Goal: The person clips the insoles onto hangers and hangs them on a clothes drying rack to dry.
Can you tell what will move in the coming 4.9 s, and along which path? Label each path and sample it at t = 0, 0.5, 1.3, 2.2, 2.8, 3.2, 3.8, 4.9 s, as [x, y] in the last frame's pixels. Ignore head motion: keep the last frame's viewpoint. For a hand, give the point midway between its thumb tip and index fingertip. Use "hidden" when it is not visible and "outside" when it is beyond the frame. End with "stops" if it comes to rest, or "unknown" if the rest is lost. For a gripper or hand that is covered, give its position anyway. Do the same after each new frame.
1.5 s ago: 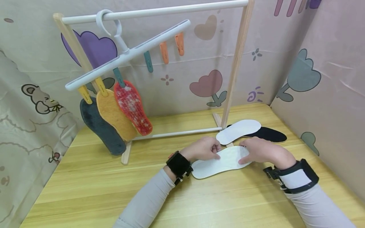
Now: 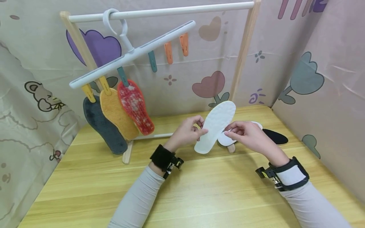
white textured insole: [216, 126] [209, 121] [195, 123] [181, 117] [169, 111] [165, 110] stops
left hand: [210, 131] [204, 126] [194, 126] [177, 115] [165, 110] [161, 108] [159, 107] [158, 107]
right hand: [229, 134] [221, 129] [206, 124] [192, 118] [182, 97] [170, 81] [156, 59] [154, 52]

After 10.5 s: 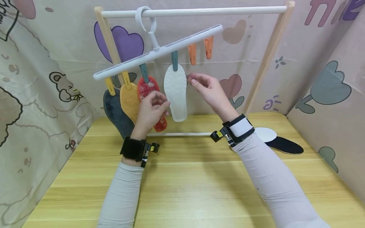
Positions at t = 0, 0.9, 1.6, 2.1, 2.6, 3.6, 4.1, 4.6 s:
white smooth insole: [262, 135] [262, 135] [262, 135] [262, 135] [262, 135] [262, 135] [262, 135] [270, 140]
left hand: [170, 100] [178, 104] [183, 108] [188, 111] [193, 115] [213, 124] [228, 130] [237, 134]
right hand: [194, 77] [210, 95] [226, 105] [235, 111] [244, 117] [268, 122] [279, 126] [284, 131]

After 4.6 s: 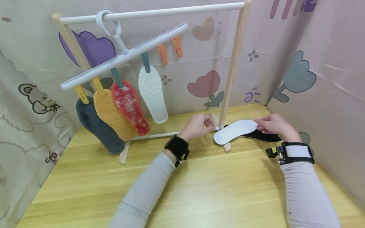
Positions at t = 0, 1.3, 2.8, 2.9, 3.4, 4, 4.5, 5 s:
left hand: [217, 129] [223, 136] [222, 137] [222, 137] [220, 137] [220, 138] [223, 137] [223, 136]
right hand: [262, 121] [261, 127] [258, 120] [257, 119] [256, 119] [257, 117] [255, 116] [252, 115]

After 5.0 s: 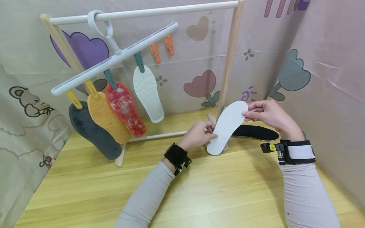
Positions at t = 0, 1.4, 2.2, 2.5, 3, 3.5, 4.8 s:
white smooth insole: [228, 126] [217, 124] [208, 114] [202, 113] [192, 111] [182, 110] [167, 104]
left hand: [220, 136] [213, 124] [202, 116] [197, 113] [183, 106] [174, 104] [159, 97]
right hand: [248, 115] [237, 111] [220, 118] [214, 116] [204, 114] [194, 111] [168, 65]

